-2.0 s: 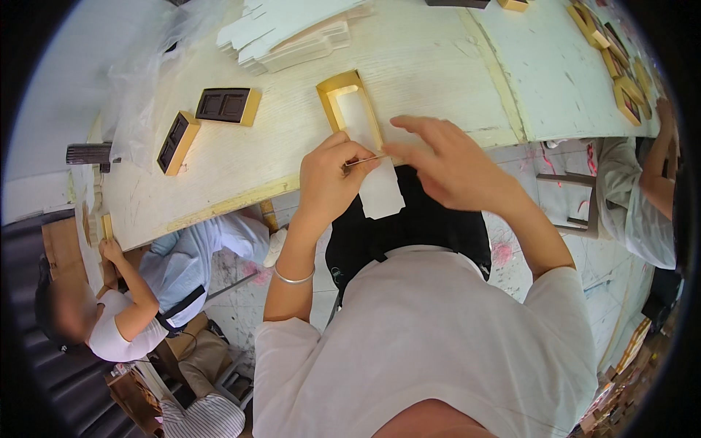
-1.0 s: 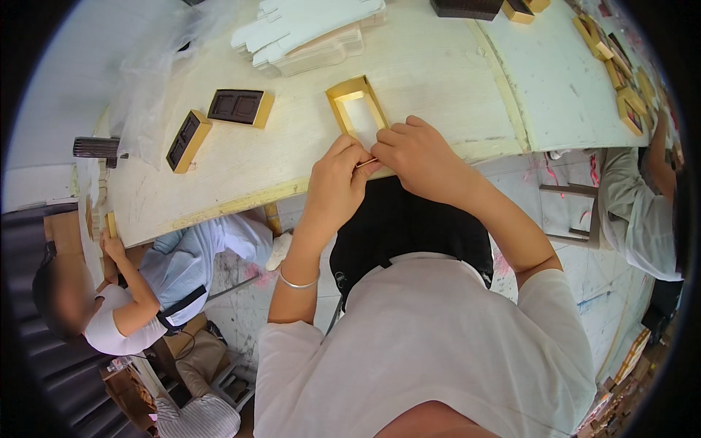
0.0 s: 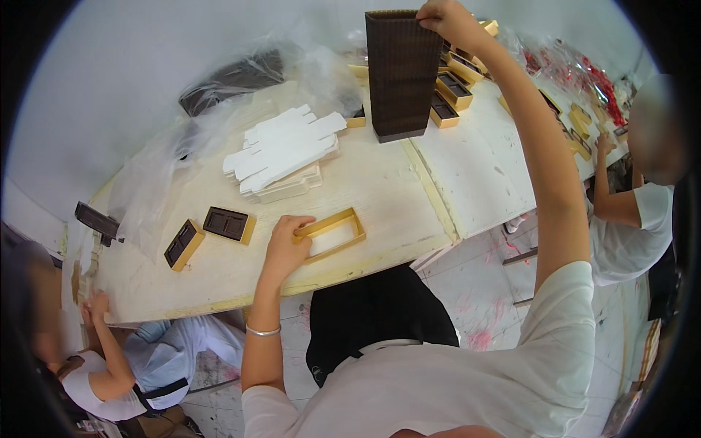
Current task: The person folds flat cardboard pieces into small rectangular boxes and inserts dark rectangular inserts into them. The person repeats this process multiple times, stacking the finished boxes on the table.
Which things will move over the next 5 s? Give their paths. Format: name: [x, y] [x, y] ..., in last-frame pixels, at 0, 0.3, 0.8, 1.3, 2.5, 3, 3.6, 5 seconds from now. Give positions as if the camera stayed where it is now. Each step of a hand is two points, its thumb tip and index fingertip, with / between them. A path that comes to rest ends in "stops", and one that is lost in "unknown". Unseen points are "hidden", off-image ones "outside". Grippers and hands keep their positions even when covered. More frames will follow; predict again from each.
gold cardboard box: [330, 235] [324, 235] [355, 240] [355, 255] hidden hidden hidden hidden
dark brown plastic insert: [403, 15] [411, 24] [388, 229] [355, 247] hidden hidden hidden hidden
gold cardboard box: [286, 148] [286, 148] [286, 148] [286, 148] [286, 148] [286, 164] [285, 173] [318, 245]
left hand: [308, 238]/[310, 220] [324, 264]/[301, 223] [342, 264]/[333, 218] [349, 271]/[339, 225] [331, 327]/[327, 322] [381, 323]/[381, 324] [378, 311]/[375, 311] [311, 263]/[308, 266]
right hand: [422, 22]/[422, 19] [414, 11]/[407, 3] [378, 222]/[363, 222] [399, 241]/[369, 234] unknown

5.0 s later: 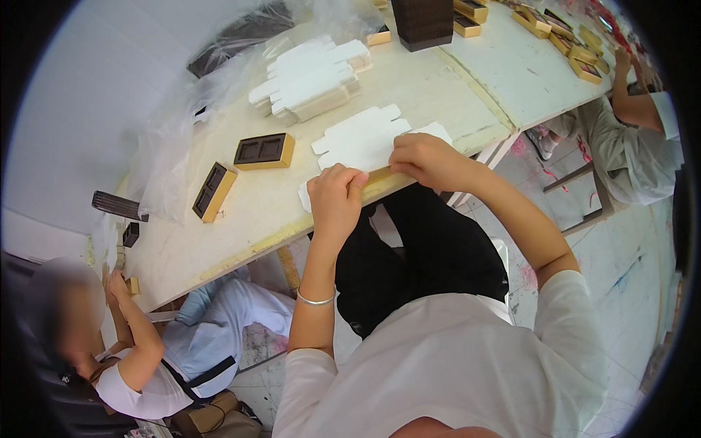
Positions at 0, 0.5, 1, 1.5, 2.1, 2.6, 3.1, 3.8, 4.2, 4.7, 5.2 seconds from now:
gold cardboard box: [370, 148] [388, 166] [391, 167] [384, 164] [387, 145] [383, 146] [379, 139] [386, 150] [368, 166] [372, 154] [368, 157]
left hand: [364, 174]/[361, 180] [376, 179]/[353, 157] [365, 162]/[367, 147] [364, 165]/[368, 151] [389, 202]/[391, 168] [405, 188]/[394, 184] [394, 170]/[385, 161] [364, 201]/[361, 186] [369, 206]/[368, 187] [386, 201]/[376, 189] [399, 194]/[392, 189]
right hand: [391, 166]/[397, 162] [390, 187]/[371, 159] [411, 182]/[409, 165] [392, 181]/[388, 176] [421, 190]/[420, 176] [419, 190]/[406, 172] [408, 180]/[401, 160] [417, 148]/[416, 143] [421, 167]/[400, 152] [403, 188]/[406, 178] [429, 194]/[407, 185]

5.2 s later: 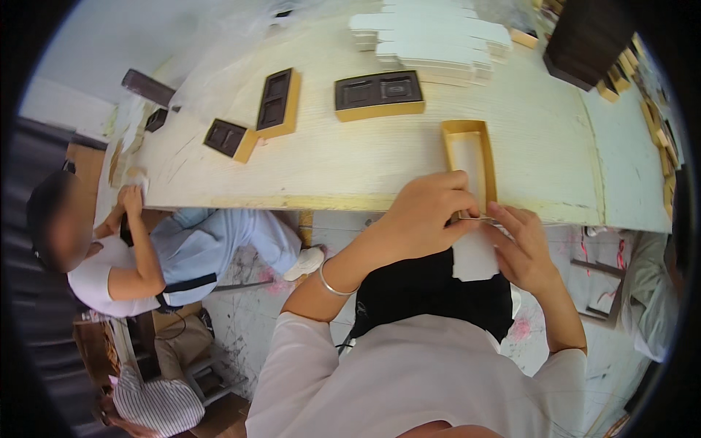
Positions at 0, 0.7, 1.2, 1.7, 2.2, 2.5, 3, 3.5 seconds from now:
gold cardboard box: [470, 173] [469, 162] [459, 177] [471, 181] [484, 181] [476, 184] [483, 192] [485, 191]
dark brown plastic insert: hidden hidden hidden hidden [592, 100] [512, 179] [490, 187] [487, 186]
left hand: [475, 226]/[470, 215] [470, 217]/[464, 205] [455, 225]/[443, 201] [453, 210]/[441, 145] [457, 209]/[451, 146] [464, 210]/[462, 138] [466, 210]/[466, 148] [460, 213]/[464, 155]
right hand: [499, 238]/[489, 223] [477, 218]/[475, 201] [539, 203]/[539, 161] unknown

